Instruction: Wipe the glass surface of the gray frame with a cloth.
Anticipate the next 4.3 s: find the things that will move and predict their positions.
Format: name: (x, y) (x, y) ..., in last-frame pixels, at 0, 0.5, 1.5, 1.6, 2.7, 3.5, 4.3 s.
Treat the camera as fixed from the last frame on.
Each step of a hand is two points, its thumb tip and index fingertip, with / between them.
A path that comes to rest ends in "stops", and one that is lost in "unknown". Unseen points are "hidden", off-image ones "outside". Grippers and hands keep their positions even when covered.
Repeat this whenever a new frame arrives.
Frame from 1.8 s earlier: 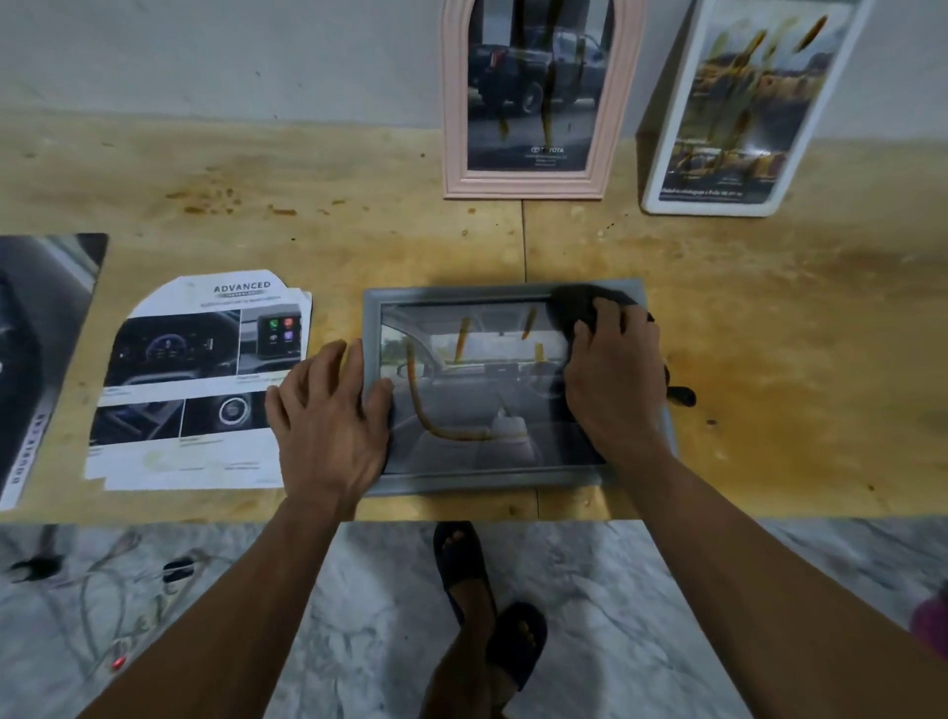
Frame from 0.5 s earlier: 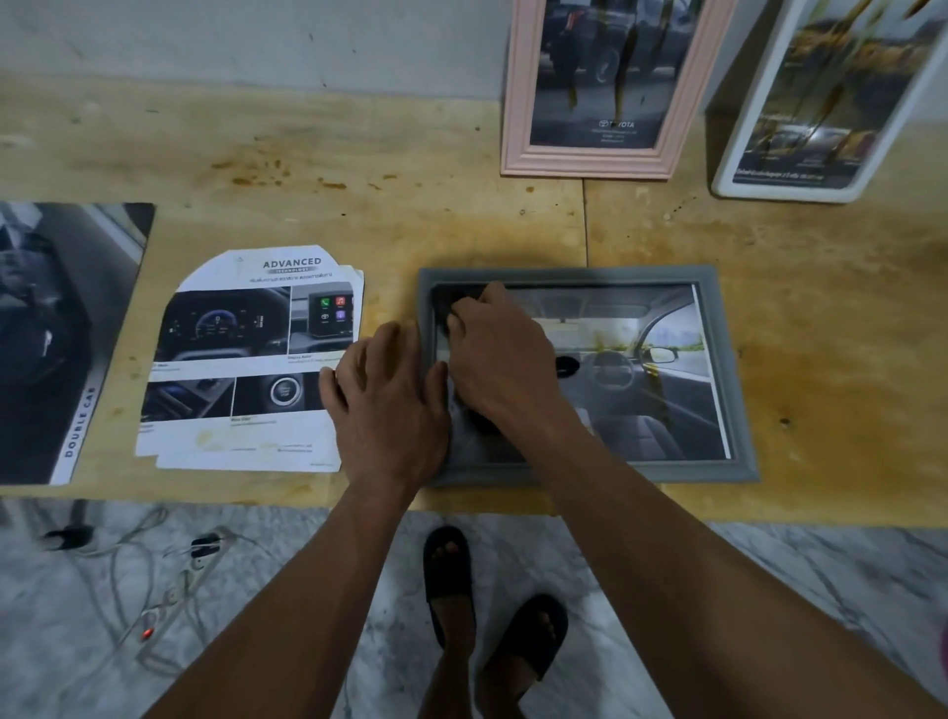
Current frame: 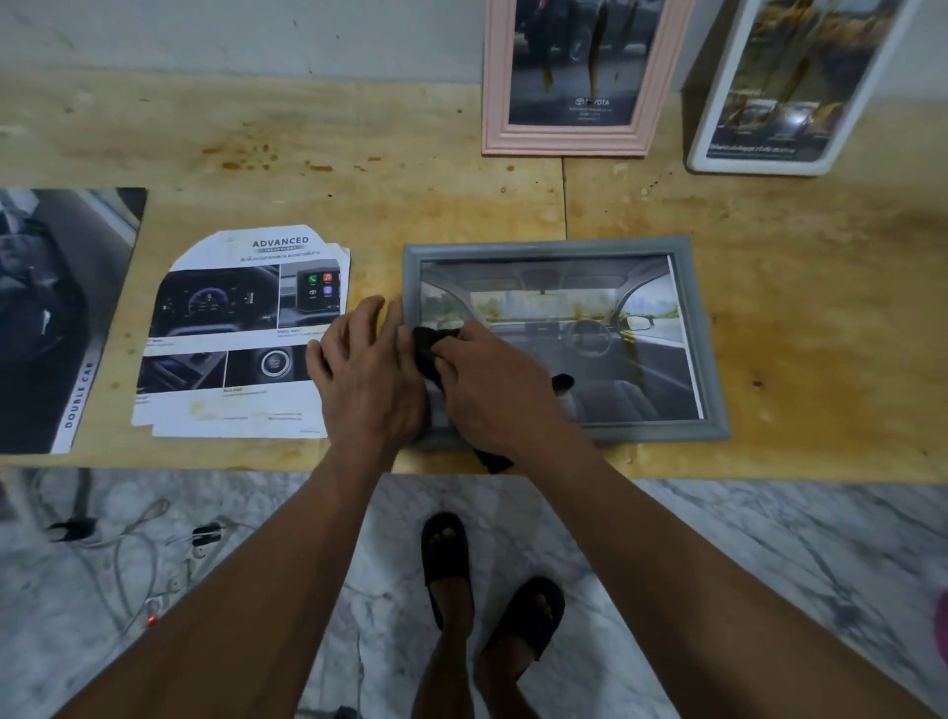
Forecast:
black cloth: (432, 356) (466, 400) (556, 266) (532, 265) (545, 398) (514, 271) (639, 358)
left hand: (400, 329)/(395, 305) (402, 323)/(389, 294) (411, 324)/(391, 297) stops
right hand: (436, 358)/(436, 360) (488, 400)/(482, 397) (551, 288)/(570, 258) (526, 287)/(544, 258) (567, 403)/(555, 401) (520, 292)/(517, 251) (682, 317)/(650, 322)

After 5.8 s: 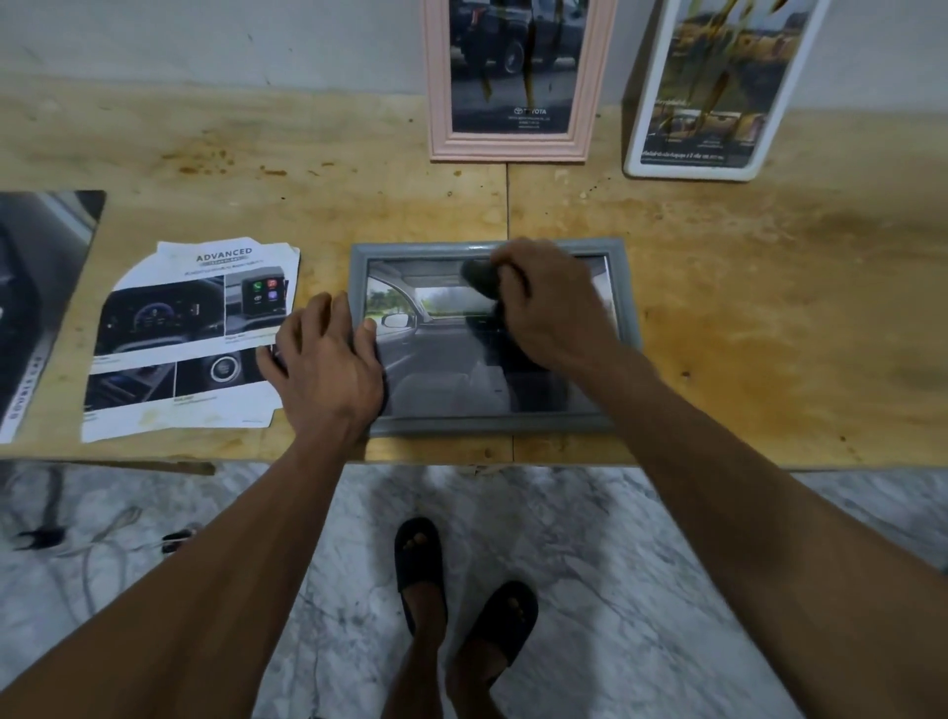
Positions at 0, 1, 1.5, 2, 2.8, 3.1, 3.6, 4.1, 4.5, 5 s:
black cloth: (496, 304) (570, 301) (407, 309) (405, 395) (562, 294) (566, 357) (596, 415) (674, 329) (719, 349) (719, 349)
left hand: (364, 323)/(345, 303) (363, 322)/(343, 298) (346, 319)/(346, 296) (349, 321)/(347, 297) (362, 319)/(344, 301) (358, 321)/(343, 296) (359, 320)/(344, 296) (360, 318)/(341, 293) (364, 313)/(355, 311) (344, 303)/(337, 321)
right hand: (509, 263)/(498, 261) (579, 317)/(579, 292) (396, 336)/(402, 325) (427, 401)/(406, 392) (582, 327)/(566, 288) (601, 378)/(574, 366) (622, 392)/(611, 404) (689, 365)/(700, 318) (660, 343)/(665, 325) (638, 322)/(620, 342)

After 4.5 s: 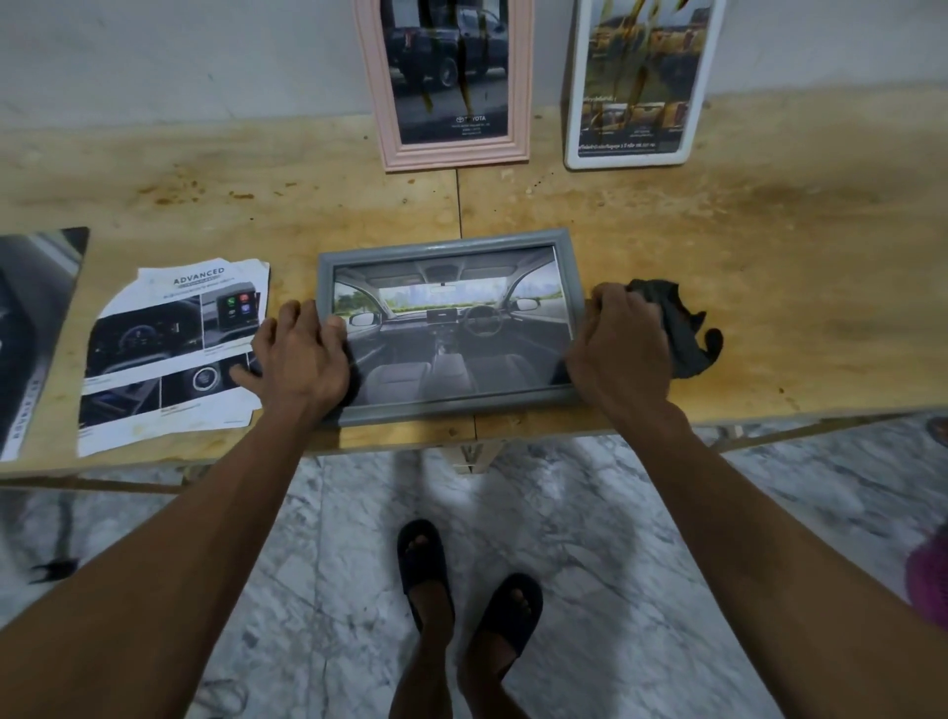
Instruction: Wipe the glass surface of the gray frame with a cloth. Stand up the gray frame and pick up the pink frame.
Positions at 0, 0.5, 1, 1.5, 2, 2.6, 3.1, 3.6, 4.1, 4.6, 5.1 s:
gray picture frame: (450, 326) (443, 319) (348, 185) outside (144, 36) (197, 80) (201, 85) (192, 88) stops
pink arched picture frame: (449, 56) (449, 56) (449, 56) (449, 56) (449, 56) (449, 56) (449, 56) (449, 56) (447, 47) (410, 68) (377, 204)
pickup truck picture sheet: (449, 56) (449, 56) (449, 56) (449, 56) (449, 56) (449, 56) (449, 56) (449, 56) (446, 48) (410, 63) (375, 200)
left hand: (327, 314)/(322, 314) (309, 307)/(307, 326) (38, 145)/(84, 195) outside outside (40, 89)/(53, 77) (46, 89)/(58, 79) (124, 40)/(124, 52) (366, 49)/(369, 51) (297, 49)/(315, 72) (255, 226)/(278, 240)
right hand: (598, 316)/(603, 300) (581, 300)/(569, 321) (588, 143)/(562, 192) outside outside (305, 57)/(315, 53) (308, 64)/(317, 58) outside (514, 51)/(524, 21) outside/(488, 12) (492, 172)/(483, 140)

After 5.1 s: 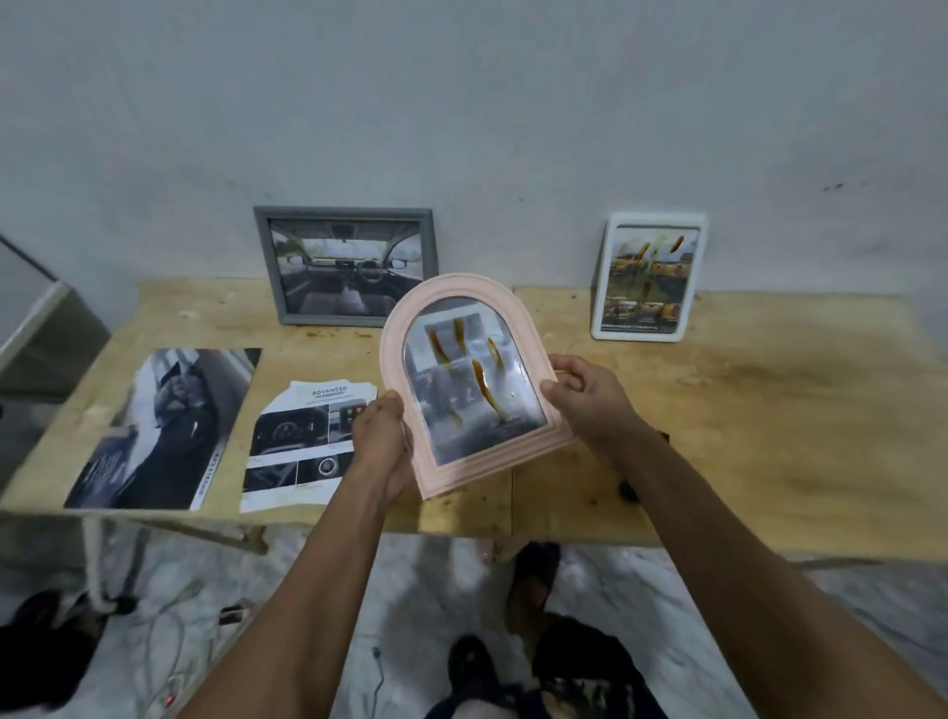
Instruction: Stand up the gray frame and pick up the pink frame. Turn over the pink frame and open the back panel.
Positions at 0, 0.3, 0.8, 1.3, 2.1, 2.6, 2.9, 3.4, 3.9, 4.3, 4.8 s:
pink arched picture frame: (471, 383) (479, 398) (503, 448) (490, 444) (494, 441) (494, 441) (498, 443) (498, 440) (495, 441) (491, 443) (500, 449)
brown arched back panel: hidden hidden (502, 445) (490, 443) (494, 440) (493, 440) (488, 443) (470, 438) (462, 440) (435, 436) (476, 397)
pickup truck picture sheet: (471, 383) (479, 402) hidden hidden hidden hidden hidden (540, 429) stops
left hand: (401, 393)/(413, 402) (377, 354)/(406, 382) (416, 475)/(423, 474) (426, 460)/(421, 449) (438, 458)/(427, 451) (443, 434)/(412, 437) (468, 437)/(417, 458) (443, 432)/(419, 446) (423, 436)/(390, 438) (394, 432)/(364, 436) (429, 398)/(395, 390)
right hand: (543, 383)/(539, 362) (552, 409)/(536, 386) (571, 476)/(583, 440) (559, 457)/(568, 448) (556, 455)/(572, 428) (563, 456)/(573, 428) (561, 456)/(574, 428) (561, 458)/(572, 428) (560, 468)/(561, 430) (555, 459)/(564, 427) (536, 413)/(556, 397)

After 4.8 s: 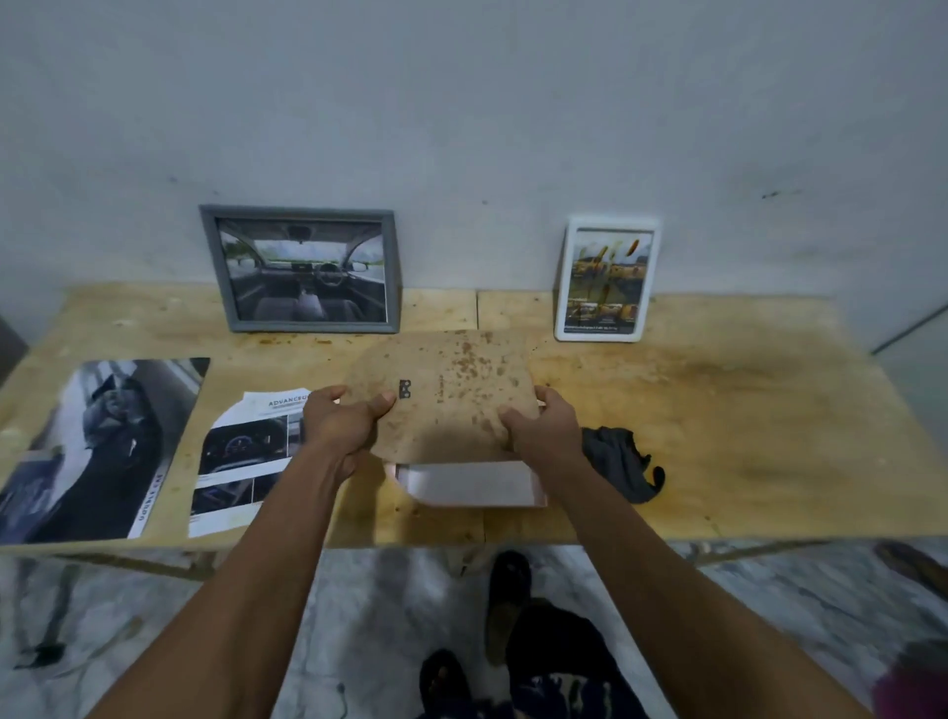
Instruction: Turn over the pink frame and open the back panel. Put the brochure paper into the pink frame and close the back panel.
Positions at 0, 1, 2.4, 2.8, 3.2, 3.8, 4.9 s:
brown arched back panel: (444, 397) (478, 336) stops
pickup truck picture sheet: (467, 480) (467, 480) (461, 445) (463, 442) (465, 411) (345, 411) (91, 441)
left hand: (397, 399)/(360, 393) (439, 345)/(417, 335) (410, 470)/(393, 466) (417, 463)/(391, 459) (394, 405)/(397, 435) (287, 424)/(283, 423) (5, 460)/outside
right hand: (507, 410)/(525, 393) (517, 349)/(538, 338) (505, 459)/(525, 434) (513, 453)/(532, 435) (531, 422)/(532, 412) (415, 477)/(410, 501) (124, 448)/(131, 441)

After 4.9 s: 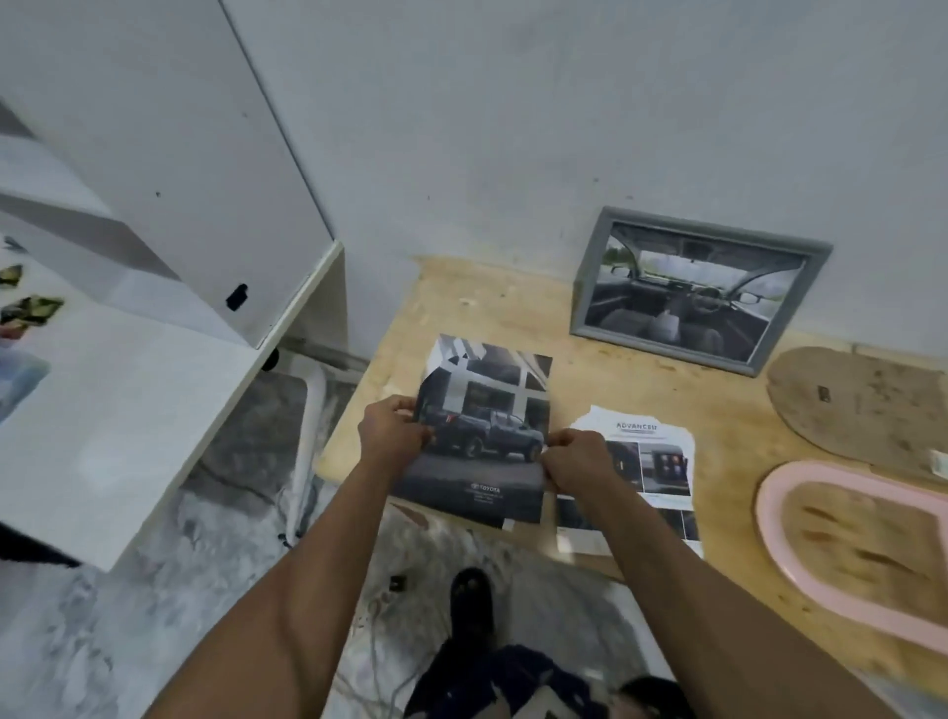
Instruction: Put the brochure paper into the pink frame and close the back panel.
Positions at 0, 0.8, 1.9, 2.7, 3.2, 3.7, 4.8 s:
white "Advanced" brochure paper: (637, 477) (637, 477) (630, 485) (776, 549) (926, 631) (919, 594) (862, 548)
left hand: (434, 436)/(421, 414) (433, 421)/(410, 397) (595, 474)/(588, 474) (783, 626)/(751, 598) (847, 620)/(840, 592) (865, 583)/(832, 548) (845, 582)/(799, 500)
right hand: (538, 458)/(535, 449) (521, 452)/(518, 441) (681, 510)/(696, 506) (879, 598)/(895, 563) outside outside (932, 607)/(932, 543)

